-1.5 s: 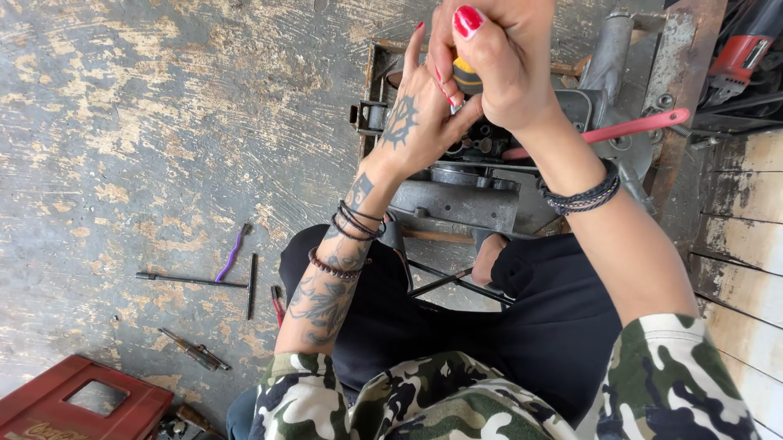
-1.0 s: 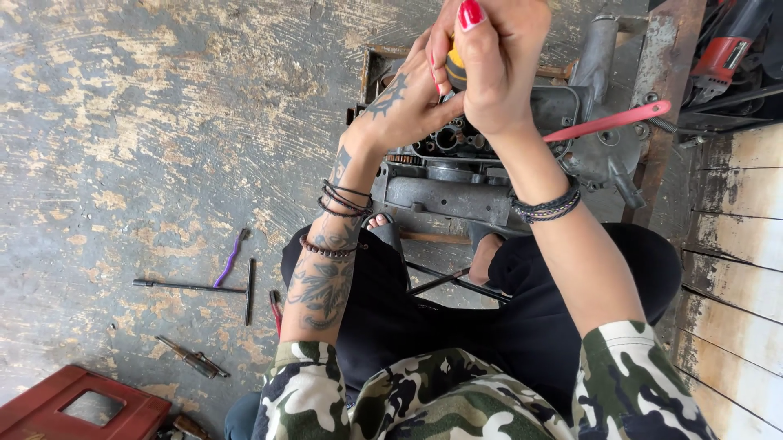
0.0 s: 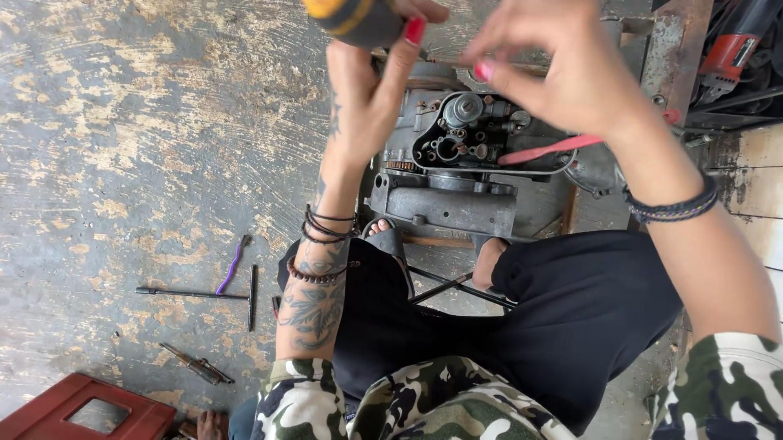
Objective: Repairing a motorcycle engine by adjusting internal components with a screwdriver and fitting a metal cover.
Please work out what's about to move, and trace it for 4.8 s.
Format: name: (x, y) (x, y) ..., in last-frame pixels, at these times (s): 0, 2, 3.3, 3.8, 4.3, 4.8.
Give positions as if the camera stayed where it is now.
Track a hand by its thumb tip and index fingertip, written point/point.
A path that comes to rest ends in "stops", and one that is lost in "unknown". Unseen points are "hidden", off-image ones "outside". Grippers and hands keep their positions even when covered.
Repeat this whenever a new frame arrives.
yellow and black screwdriver: (365, 21) (264, 296) hidden (273, 327) (279, 323) (279, 323)
red-handled wire brush: (577, 142) (577, 142) (577, 142) (576, 135) (662, 131) (663, 186)
round gray metal engine cover: (596, 167) (596, 167) (596, 167) (596, 167) (596, 167) (595, 143)
left hand: (418, 28)/(437, 23) (276, 296)/(274, 295) unknown
right hand: (473, 85)/(464, 76) (754, 158)/(746, 139) (736, 147)/(720, 130) (585, 134)/(595, 99) (662, 126)/(678, 115) (620, 189)/(660, 206)

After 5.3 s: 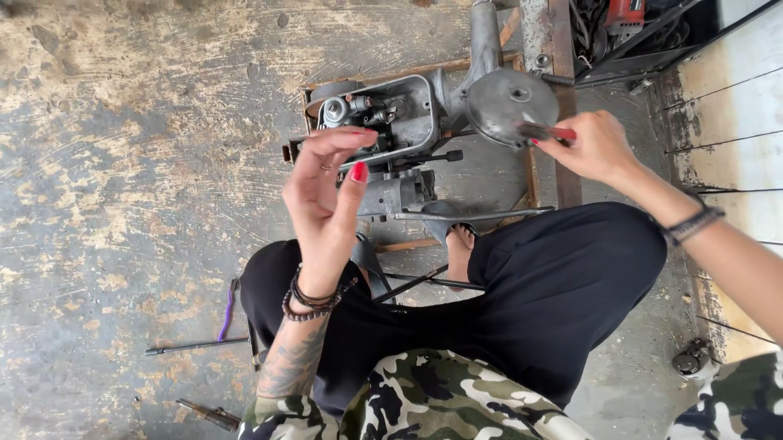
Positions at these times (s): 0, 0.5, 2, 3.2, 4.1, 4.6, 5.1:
red-handled wire brush: (557, 133) (524, 259) (444, 284) (451, 183) (471, 106) (443, 180) (460, 146)
round gray metal engine cover: (511, 106) (494, 133) (396, 181) (380, 182) stops
left hand: (361, 163)/(363, 137) (401, 174)/(433, 138) (409, 270)/(342, 152) (388, 251)/(354, 165) (391, 253)/(351, 168) (391, 252)/(336, 168) (392, 255)/(331, 162)
right hand: (544, 144)/(566, 158) (508, 220)/(538, 238) (408, 251)/(437, 264) (418, 200)/(463, 164) (465, 103)/(472, 104) (452, 167)/(453, 171) (458, 155)/(463, 159)

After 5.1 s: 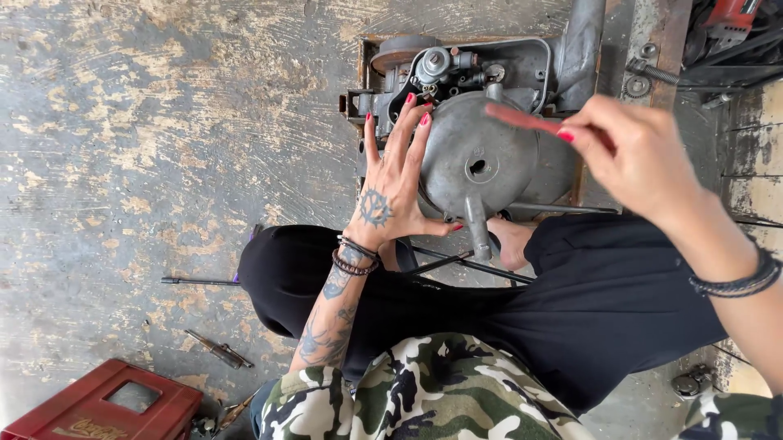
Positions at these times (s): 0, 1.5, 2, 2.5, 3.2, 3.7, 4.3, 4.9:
red-handled wire brush: (548, 126) (547, 141) (561, 126) (568, 116) (558, 135) (530, 145) (503, 193) (526, 135)
right hand: (561, 135)/(565, 140) (571, 131)/(564, 131) (583, 127)/(575, 123) (579, 122)/(574, 117) (561, 138)/(582, 121) (555, 163)/(537, 135) (543, 211)/(520, 190) (555, 167)/(533, 139)

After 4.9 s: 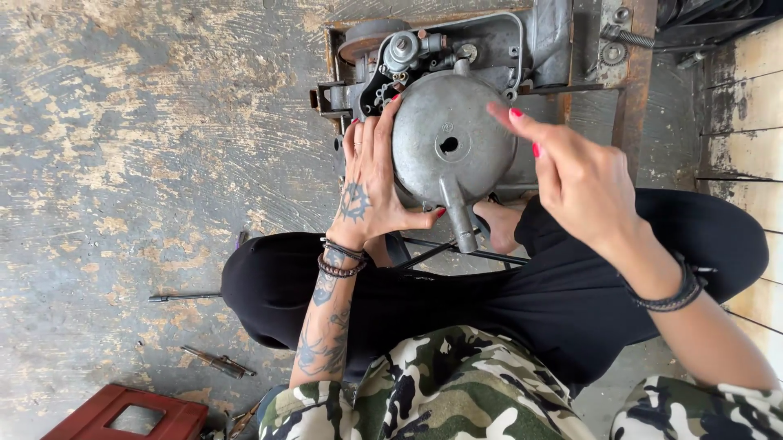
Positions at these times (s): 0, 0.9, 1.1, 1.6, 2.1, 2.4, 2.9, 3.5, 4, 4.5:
red-handled wire brush: (507, 119) (495, 167) (487, 94) (484, 111) (459, 109) (457, 116) (482, 90) (461, 113) (451, 119) (458, 118)
right hand: (539, 149)/(514, 122) (534, 189)/(502, 159) (526, 126)/(497, 92) (524, 135)/(490, 107) (504, 131)/(461, 111) (499, 134)/(462, 118) (517, 116)/(481, 96) (501, 128)/(463, 112) (492, 137)/(446, 121) (504, 136)/(464, 116)

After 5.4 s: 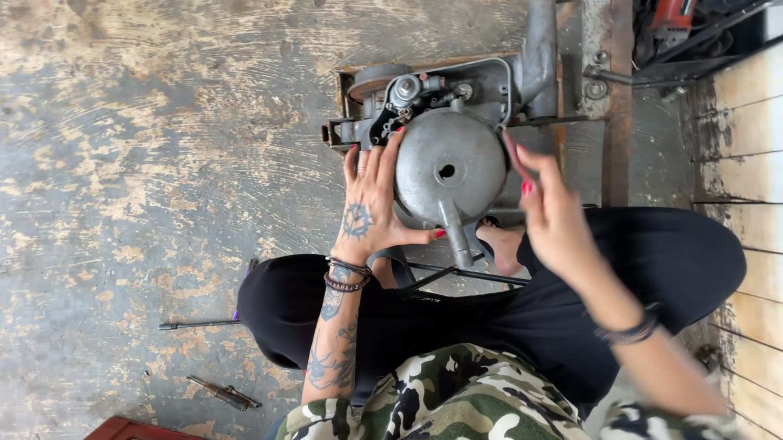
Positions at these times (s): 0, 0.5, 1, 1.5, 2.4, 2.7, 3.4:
red-handled wire brush: (516, 161) (517, 158) (511, 160) (465, 265) (475, 243) (492, 229) (519, 158)
right hand: (528, 191)/(515, 155) (517, 185)/(516, 147) (518, 185)/(516, 154) (463, 278)/(463, 259) (488, 258)/(485, 242) (494, 249)/(493, 229) (534, 186)/(519, 153)

